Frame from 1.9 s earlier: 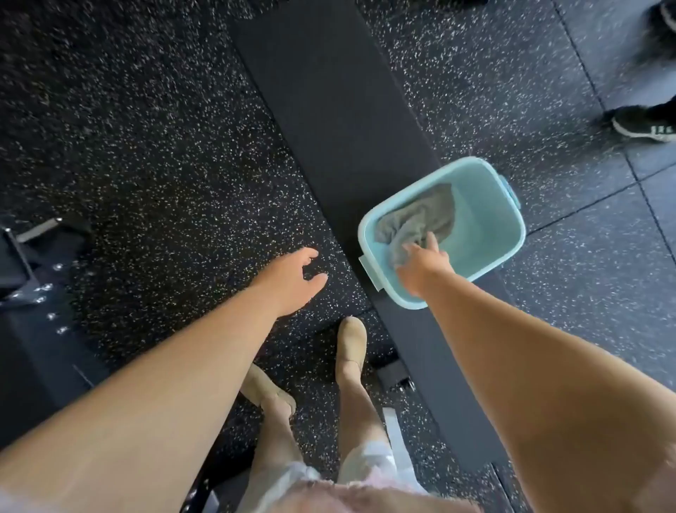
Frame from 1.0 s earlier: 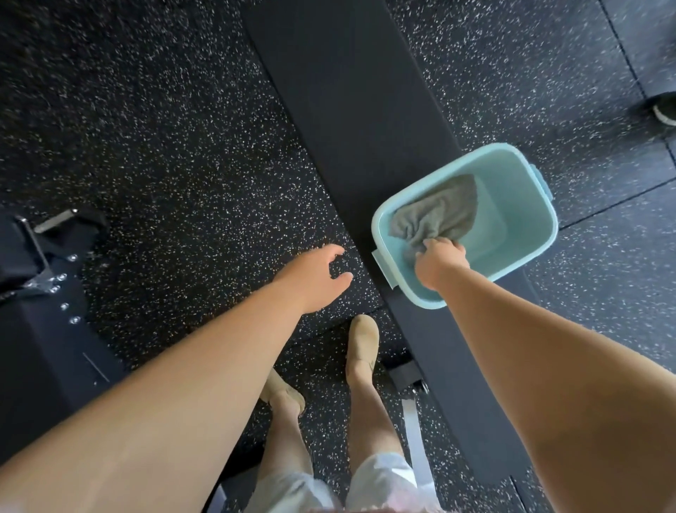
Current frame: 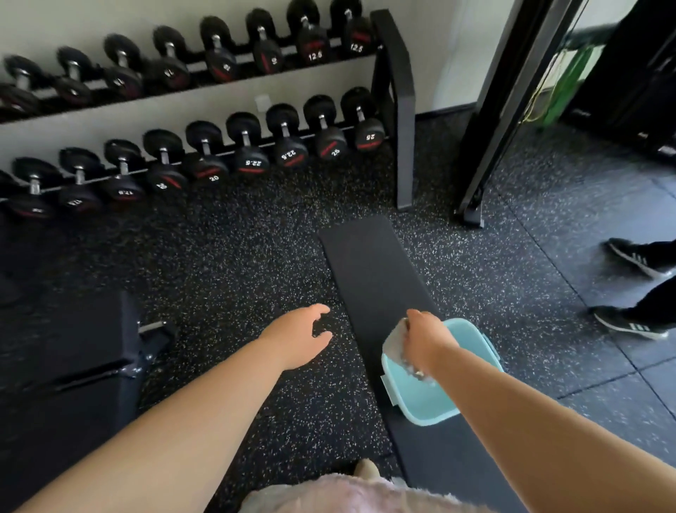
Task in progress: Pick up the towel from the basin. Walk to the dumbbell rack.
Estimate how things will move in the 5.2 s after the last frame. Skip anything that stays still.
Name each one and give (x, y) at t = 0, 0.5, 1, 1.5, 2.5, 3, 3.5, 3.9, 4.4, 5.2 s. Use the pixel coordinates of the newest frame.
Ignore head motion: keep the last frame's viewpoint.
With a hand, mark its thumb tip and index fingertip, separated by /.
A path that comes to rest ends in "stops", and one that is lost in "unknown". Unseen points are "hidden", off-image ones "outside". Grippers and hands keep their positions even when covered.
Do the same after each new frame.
gray towel: (401, 347) (306, 305) (193, 268) (127, 219) (99, 157) (30, 139) (5, 138) outside outside outside
left hand: (330, 330)/(329, 305) (235, 310)/(234, 289) (131, 275)/(135, 261) (67, 240)/(74, 231) (54, 175)/(54, 174) outside outside outside outside outside
right hand: (413, 344)/(410, 337) (318, 305)/(319, 295) (198, 259)/(198, 268) (127, 204)/(128, 211) (93, 143)/(104, 148) (24, 127)/(38, 132) (4, 132)/(12, 131) outside outside outside

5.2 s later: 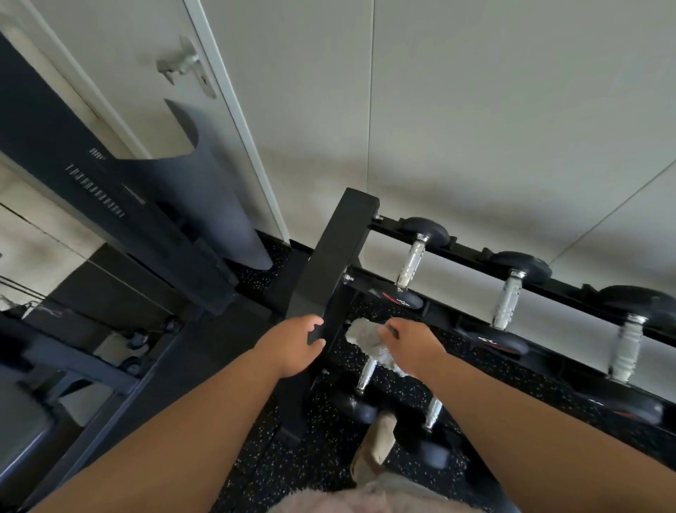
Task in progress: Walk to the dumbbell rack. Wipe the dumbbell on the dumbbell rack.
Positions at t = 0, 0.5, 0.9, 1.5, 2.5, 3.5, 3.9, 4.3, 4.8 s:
gray towel: (372, 343) (354, 313) (354, 304) (357, 316) (405, 279) (417, 290) (407, 293) (397, 290) (392, 292)
left hand: (322, 337)/(321, 315) (314, 298)/(316, 283) (334, 278)/(342, 271) (358, 258)/(373, 257) (381, 263)/(428, 259) (378, 270)/(427, 273) stops
right hand: (382, 327)/(390, 345) (369, 307)/(370, 322) (365, 306)/(365, 319) (378, 309)/(369, 315) (396, 270)/(426, 286) (421, 287)/(428, 303) (420, 291)/(413, 304) (389, 279)/(384, 298) (390, 277)/(385, 296)

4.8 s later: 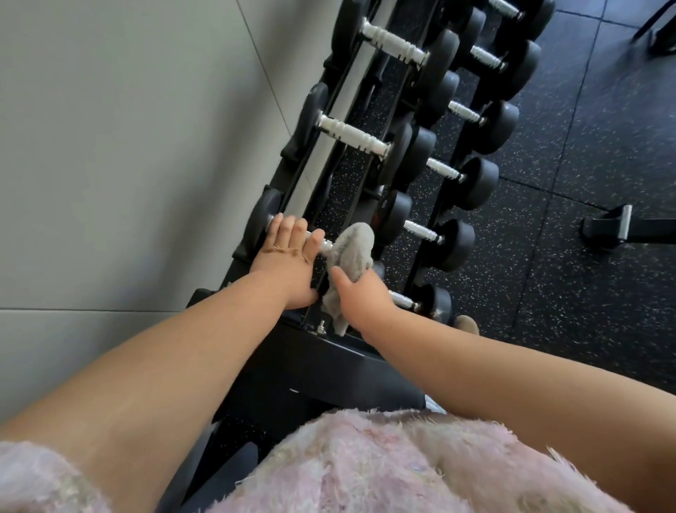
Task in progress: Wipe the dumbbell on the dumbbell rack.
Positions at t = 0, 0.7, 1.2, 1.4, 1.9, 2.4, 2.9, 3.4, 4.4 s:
gray towel: (349, 267) (353, 254) (354, 267) (351, 251) (349, 254) (353, 254) (330, 249) (309, 250) (304, 220)
left hand: (318, 286)/(316, 224) (317, 287)/(315, 223) (317, 287)/(315, 222) (316, 285)/(318, 222) (313, 284)/(308, 220) (340, 288)/(307, 253) (390, 277)/(332, 270) (390, 282)/(332, 269) (400, 264)/(348, 231)
right hand: (332, 268)/(349, 277) (359, 226)/(352, 237) (329, 266)/(334, 238) (342, 209)/(345, 198) (349, 224)/(354, 220) (330, 227)/(345, 234) (332, 262)/(325, 244) (308, 261)/(331, 248) (286, 197)/(302, 205)

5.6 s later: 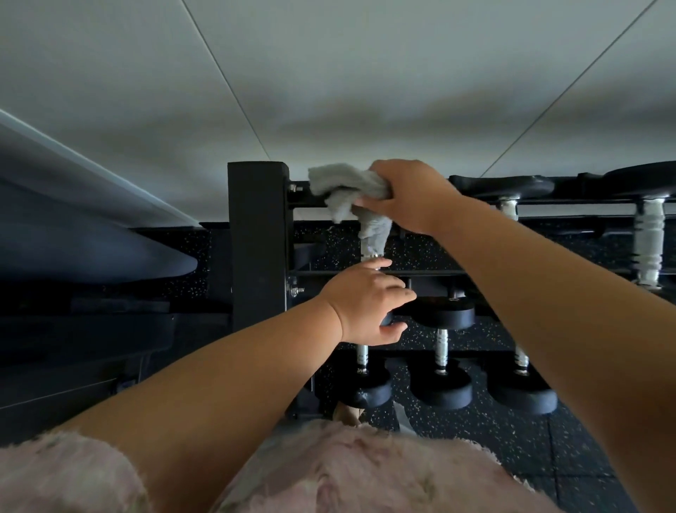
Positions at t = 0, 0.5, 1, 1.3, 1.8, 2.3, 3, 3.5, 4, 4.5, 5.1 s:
gray towel: (355, 195) (336, 201) (326, 207) (361, 194) (353, 197) (378, 196) (427, 236) (451, 278) (521, 268) (507, 240) (500, 242)
left hand: (401, 322)/(406, 294) (399, 321)/(404, 293) (399, 319)/(404, 293) (399, 318)/(405, 294) (399, 316)/(404, 293) (398, 314)/(403, 293) (397, 316)/(402, 294) (404, 317)/(410, 294) (429, 296)/(411, 288) (427, 271)/(403, 268) (421, 275)/(405, 279)
right hand: (360, 200)/(372, 195) (348, 203)/(347, 199) (322, 206)/(329, 187) (368, 207)/(378, 190) (344, 198)/(348, 188) (399, 170)/(394, 175) (438, 198)/(437, 231) (455, 258)/(457, 256) (574, 231)/(545, 254) (503, 236)/(520, 210) (497, 207)/(507, 223)

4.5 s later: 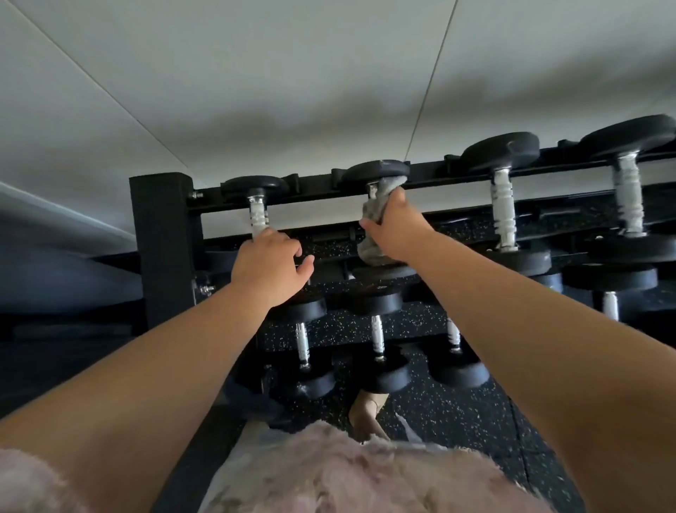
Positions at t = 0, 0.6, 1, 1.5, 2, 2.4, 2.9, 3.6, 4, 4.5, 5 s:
gray towel: (378, 220) (375, 222) (377, 245) (376, 235) (375, 235) (379, 240) (399, 249) (400, 264) (373, 272) (389, 274) (387, 276)
left hand: (311, 255)/(295, 257) (304, 259)/(294, 265) (303, 261)/(293, 268) (302, 261)/(292, 270) (303, 262)/(295, 269) (304, 261)/(296, 261) (384, 225)/(397, 219) (403, 231)/(373, 223) stops
right hand: (370, 216)/(388, 193) (362, 191)/(381, 205) (374, 227)/(387, 229) (366, 218)/(384, 225) (384, 212)/(397, 198) (384, 242)/(397, 243) (399, 249)/(410, 252) (430, 252)/(418, 261) (388, 262)/(381, 276) (420, 262)/(400, 272) (428, 270)/(409, 275)

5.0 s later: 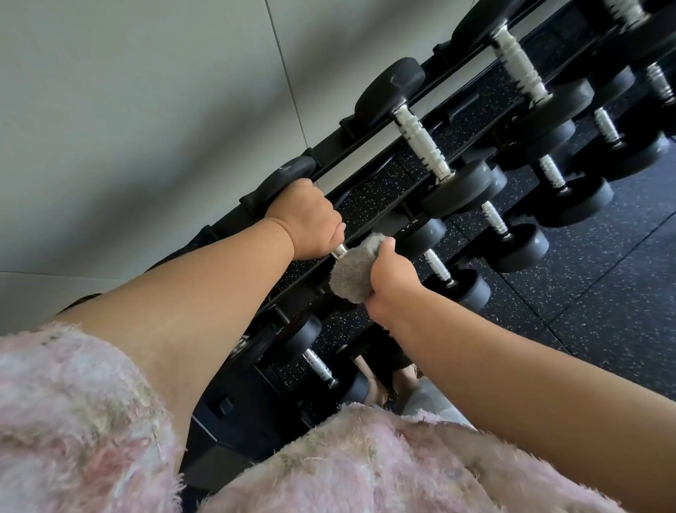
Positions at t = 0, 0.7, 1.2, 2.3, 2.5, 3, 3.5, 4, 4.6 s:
gray towel: (356, 269) (357, 186) (260, 177) (254, 189) (264, 198) (262, 202) (270, 182) (292, 172) (304, 171)
left hand: (343, 220)/(316, 230) (330, 226)/(316, 189) (338, 226)/(308, 235) (330, 229)/(331, 239) (331, 228)/(333, 242) (330, 229)/(332, 240) (330, 230)/(334, 240) (331, 230)/(336, 243) (330, 231)/(338, 246)
right hand: (389, 242)/(374, 254) (363, 147)/(356, 177) (250, 162)/(266, 181) (242, 202)/(270, 194) (225, 203)/(264, 192) (238, 194)/(268, 192) (253, 166)/(248, 169) (271, 149)/(300, 166) (294, 140)/(310, 164)

